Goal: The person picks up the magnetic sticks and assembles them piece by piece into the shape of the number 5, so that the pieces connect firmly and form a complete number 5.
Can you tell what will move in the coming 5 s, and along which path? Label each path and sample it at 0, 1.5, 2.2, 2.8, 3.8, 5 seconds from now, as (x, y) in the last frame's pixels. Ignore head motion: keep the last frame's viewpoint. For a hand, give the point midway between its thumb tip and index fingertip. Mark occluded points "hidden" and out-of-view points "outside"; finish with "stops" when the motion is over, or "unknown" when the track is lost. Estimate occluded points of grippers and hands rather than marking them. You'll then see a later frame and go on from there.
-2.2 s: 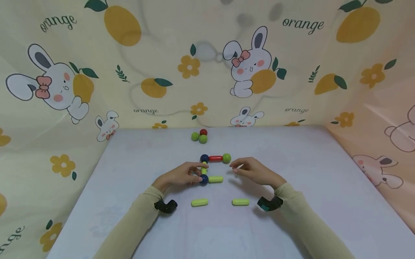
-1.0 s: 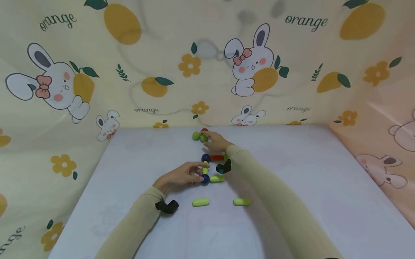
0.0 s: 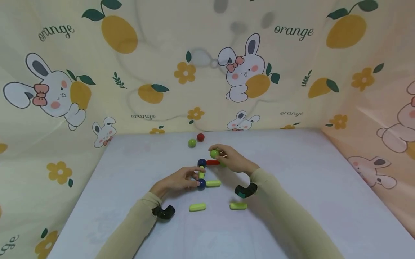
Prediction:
green magnetic ball: (214, 153) (226, 182) (226, 182) (226, 182) (225, 175) (224, 175)
right hand: (215, 154) (229, 183) (227, 184) (228, 183) (228, 176) (238, 204)

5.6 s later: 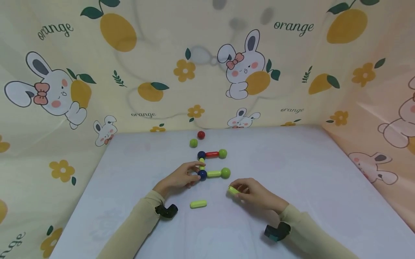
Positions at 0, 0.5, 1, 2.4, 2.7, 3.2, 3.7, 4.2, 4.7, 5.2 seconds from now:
lime green magnetic stick: (235, 192) (230, 185) stops
left hand: (207, 171) (207, 172) (207, 171) (207, 171) (206, 170) (204, 169) (199, 165) (195, 151) (196, 141) (198, 145)
right hand: (235, 192) (232, 183) (232, 182) (228, 173) stops

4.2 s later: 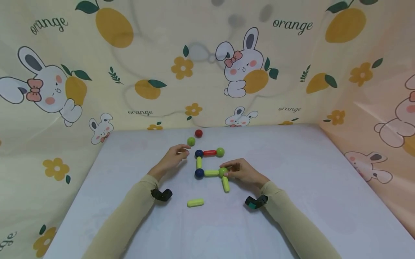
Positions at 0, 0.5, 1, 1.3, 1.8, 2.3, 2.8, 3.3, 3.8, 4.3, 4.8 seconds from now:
green magnetic ball: (191, 142) (191, 142) (190, 144) (189, 145) (195, 153) (207, 172) (217, 182) (223, 196) (229, 196) stops
left hand: (193, 149) (194, 140) (195, 143) (193, 144) (201, 153) (214, 171) (222, 181) (229, 197) (231, 196) (227, 191) (213, 183)

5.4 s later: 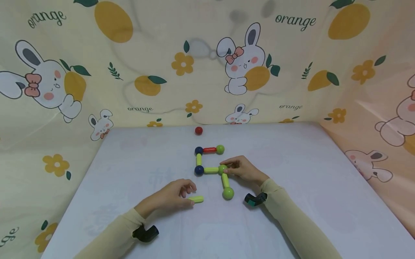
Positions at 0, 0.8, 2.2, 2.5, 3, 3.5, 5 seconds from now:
lime green magnetic stick: (196, 199) (206, 193) (215, 194) stops
left hand: (199, 197) (209, 195) (217, 196) (217, 196) (217, 195) (217, 195) (203, 147)
right hand: (226, 168) (226, 168) (225, 168) (225, 169) (227, 183) (228, 190) (228, 190)

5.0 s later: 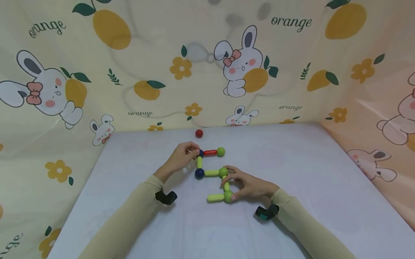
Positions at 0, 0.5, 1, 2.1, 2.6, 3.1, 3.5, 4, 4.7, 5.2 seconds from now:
red magnetic ball: (199, 133) (199, 133) (199, 134) (184, 141) (183, 148) (182, 155) (186, 161) (191, 174) (196, 191) (200, 196)
left hand: (204, 150) (205, 136) (206, 137) (190, 139) (190, 147) (190, 154) (195, 161) (199, 176) (204, 192) (207, 197)

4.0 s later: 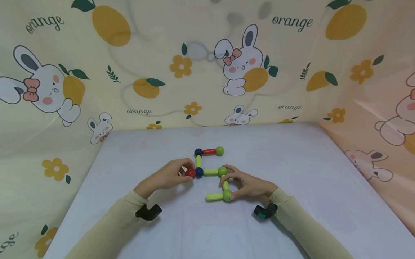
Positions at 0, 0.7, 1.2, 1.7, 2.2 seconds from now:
red magnetic ball: (191, 173) (195, 190) (199, 195) stops
left hand: (198, 175) (203, 191) (206, 196) stops

